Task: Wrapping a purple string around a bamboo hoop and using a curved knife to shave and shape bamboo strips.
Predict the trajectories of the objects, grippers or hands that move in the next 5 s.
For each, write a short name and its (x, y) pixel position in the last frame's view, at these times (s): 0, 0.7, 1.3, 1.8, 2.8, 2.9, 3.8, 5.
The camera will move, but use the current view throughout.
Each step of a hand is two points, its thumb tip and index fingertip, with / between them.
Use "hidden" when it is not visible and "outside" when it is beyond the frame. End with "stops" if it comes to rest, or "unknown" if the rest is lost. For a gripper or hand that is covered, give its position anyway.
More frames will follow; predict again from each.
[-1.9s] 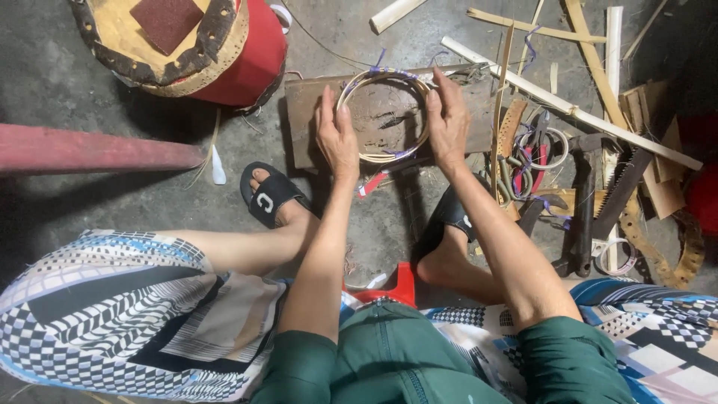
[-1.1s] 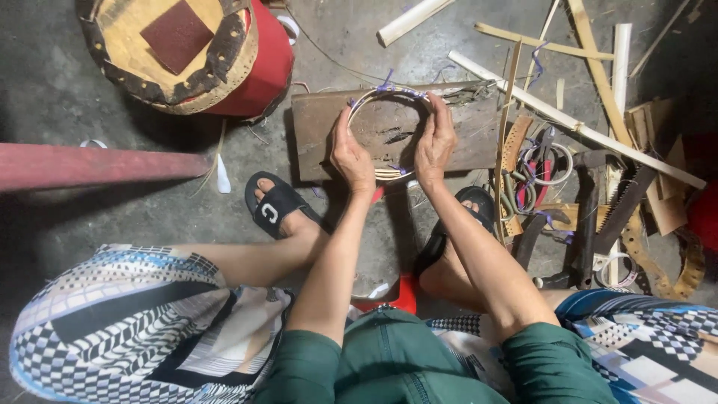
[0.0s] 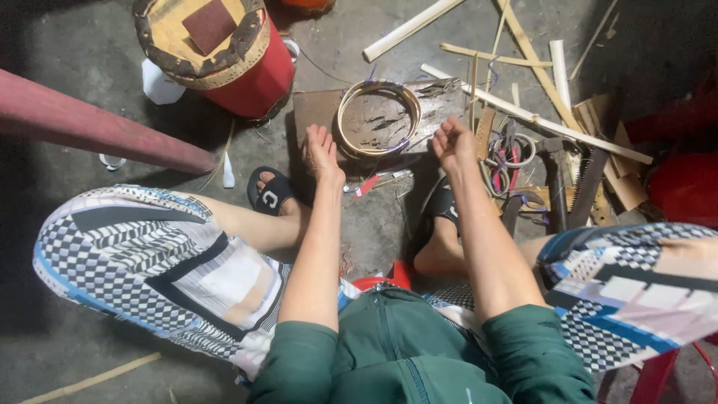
wide tan bamboo strip: (532, 56) (532, 56) (537, 10) (521, 24) outside outside (372, 35) (479, 16)
left hand: (304, 126)/(311, 125) (325, 138)/(327, 138) (333, 143)/(331, 137) (337, 148)/(335, 139) (334, 147)/(335, 139) (335, 148)/(336, 139) (328, 54)/(339, 18) (369, 50)/(354, 16)
right hand: (452, 121)/(450, 118) (455, 127)/(451, 128) (573, 115)/(578, 108) (567, 128)/(574, 116) (605, 64)/(607, 63) (638, 63)/(637, 58) (584, 137)/(588, 154) (587, 112)/(576, 114)

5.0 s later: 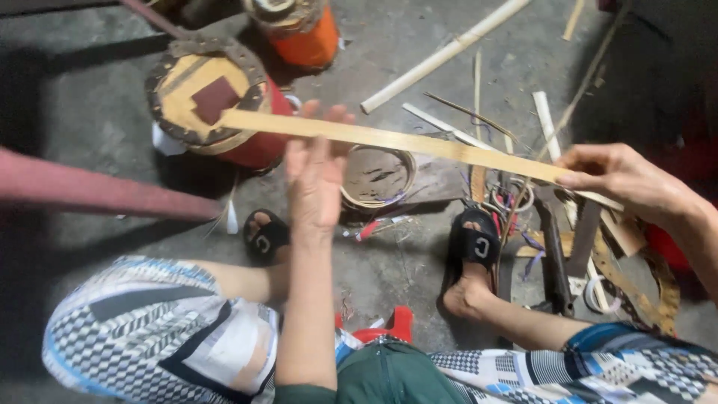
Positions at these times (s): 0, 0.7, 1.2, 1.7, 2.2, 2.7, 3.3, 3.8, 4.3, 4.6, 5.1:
wide tan bamboo strip: (421, 145) (415, 149) (449, 182) (401, 167) (414, 165) (445, 138) (407, 121) (407, 128) (428, 227) (409, 175) (393, 164)
left hand: (323, 140)/(309, 103) (275, 137)/(280, 126) (356, 146)/(361, 139) (379, 162)/(386, 153) (303, 156)/(311, 141) (268, 153)/(272, 139) (214, 147)/(217, 137) (228, 144)/(232, 133) (282, 158)/(320, 166) (174, 197)/(198, 167) (168, 208)/(178, 174)
right hand: (559, 185)/(549, 184) (592, 173)/(590, 176) (504, 182)/(500, 149) (401, 163)/(413, 163) (462, 162)/(462, 142) (578, 53)/(583, 54) (610, 110)/(604, 118) (662, 80)/(625, 95) (624, 75)/(621, 70) (636, 82)/(627, 79) (597, 102)/(567, 89)

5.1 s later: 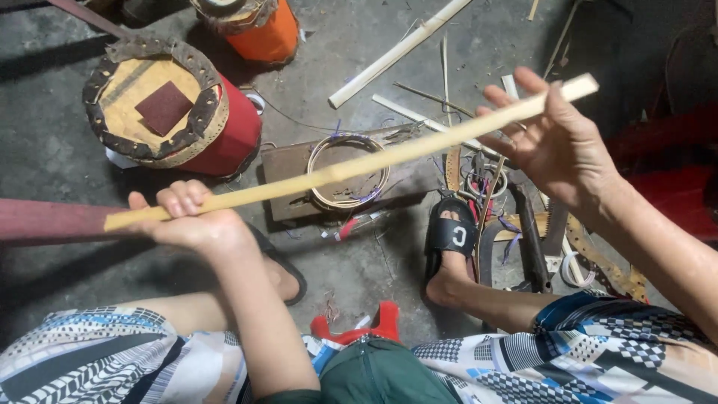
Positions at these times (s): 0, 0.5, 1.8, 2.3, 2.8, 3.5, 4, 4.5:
wide tan bamboo strip: (353, 168) (404, 226) (367, 155) (393, 150) (399, 220) (394, 248) (397, 251) (417, 117)
left hand: (120, 233)/(128, 196) (378, 164)/(405, 132) (167, 129)/(101, 80) (191, 155)/(121, 142) (377, 173)/(410, 125) (405, 195)/(437, 155) (402, 145)/(427, 112) (306, 93)/(283, 81)
right hand: (553, 91)/(525, 76) (483, 152)/(493, 109) (575, 103)/(569, 105) (606, 94)/(614, 63) (496, 145)/(497, 118) (476, 159)/(476, 147) (514, 149)/(508, 139) (573, 153)/(566, 152)

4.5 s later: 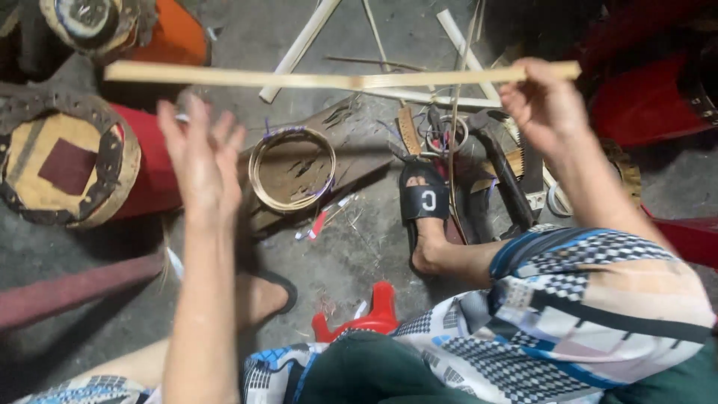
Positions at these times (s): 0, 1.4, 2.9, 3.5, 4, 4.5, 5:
thin curved bamboo strip: (458, 95) (543, 73) (388, 223) (352, 240) (329, 216) (343, 96) (315, 68)
left hand: (196, 107)/(178, 97) (364, 172)/(372, 168) (375, 158)/(369, 128) (334, 152)/(325, 151) (281, 136)/(288, 121) (196, 130)/(193, 128) (230, 119)/(239, 121)
right hand: (525, 68)/(519, 69) (576, 51)/(587, 48) (464, 134)/(435, 136) (380, 132)/(346, 115) (425, 94)/(410, 78) (496, 118)/(494, 105) (473, 107)/(477, 107)

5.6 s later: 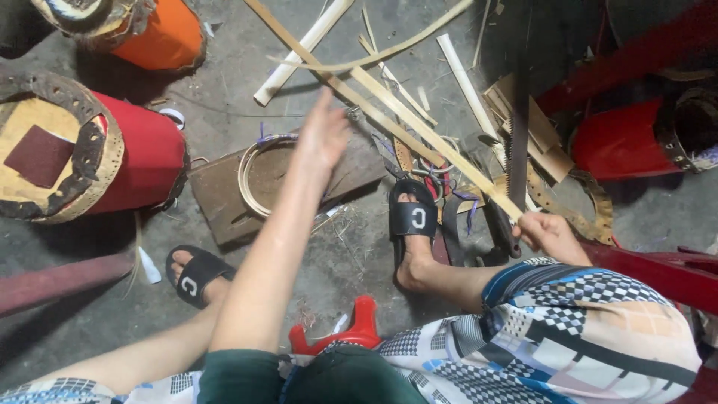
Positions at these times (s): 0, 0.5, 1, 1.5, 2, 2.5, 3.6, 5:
thick pale bamboo strip with node: (438, 144) (410, 147) (387, 176) (412, 212) (358, 286) (393, 164) (158, 127) (209, 128)
curved knife with wooden handle: (451, 236) (451, 236) (451, 236) (451, 236) (451, 236) (451, 236) (451, 236) (462, 284)
left hand: (323, 86)/(328, 98) (364, 125)/(365, 95) (180, 166)/(210, 156) (128, 196)/(186, 187) (58, 202)/(161, 215) (112, 156)/(143, 102) outside outside
right hand: (522, 219)/(515, 235) (492, 210)/(482, 223) (568, 188)/(595, 158) (662, 95)/(652, 102) (542, 112)/(557, 102) (630, 108)/(608, 94) (418, 157)/(423, 133) (447, 288)/(475, 270)

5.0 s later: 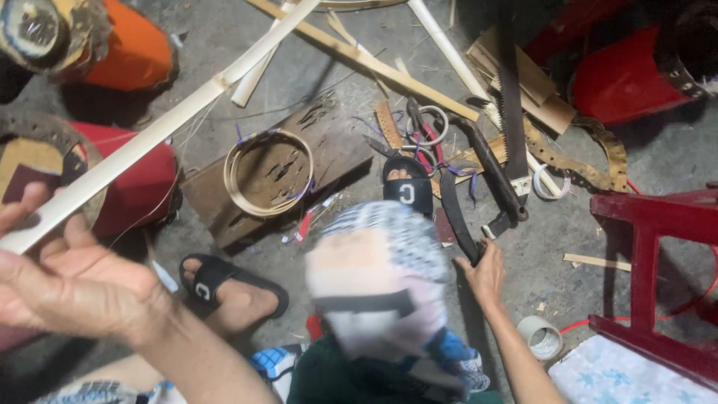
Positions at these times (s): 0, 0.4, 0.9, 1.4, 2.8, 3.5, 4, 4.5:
thick pale bamboo strip with node: (185, 110) (152, 143) (147, 175) (171, 203) (163, 134) (178, 112) (207, 99) (260, 100)
curved knife with wooden handle: (471, 252) (477, 280) (493, 354) outside (309, 298) (329, 312) (330, 317) (316, 322)
left hand: outside outside (48, 211)/(47, 199) (181, 192)/(151, 176) outside (44, 175)/(84, 156) (124, 178)/(99, 147) (199, 198)/(174, 169)
right hand: (458, 260)/(486, 239) (470, 236)/(488, 218) (578, 254)/(568, 247) (601, 330)/(531, 309) (344, 200)/(360, 153) (368, 168)/(356, 175) (370, 168)/(350, 177) (370, 165)/(349, 174)

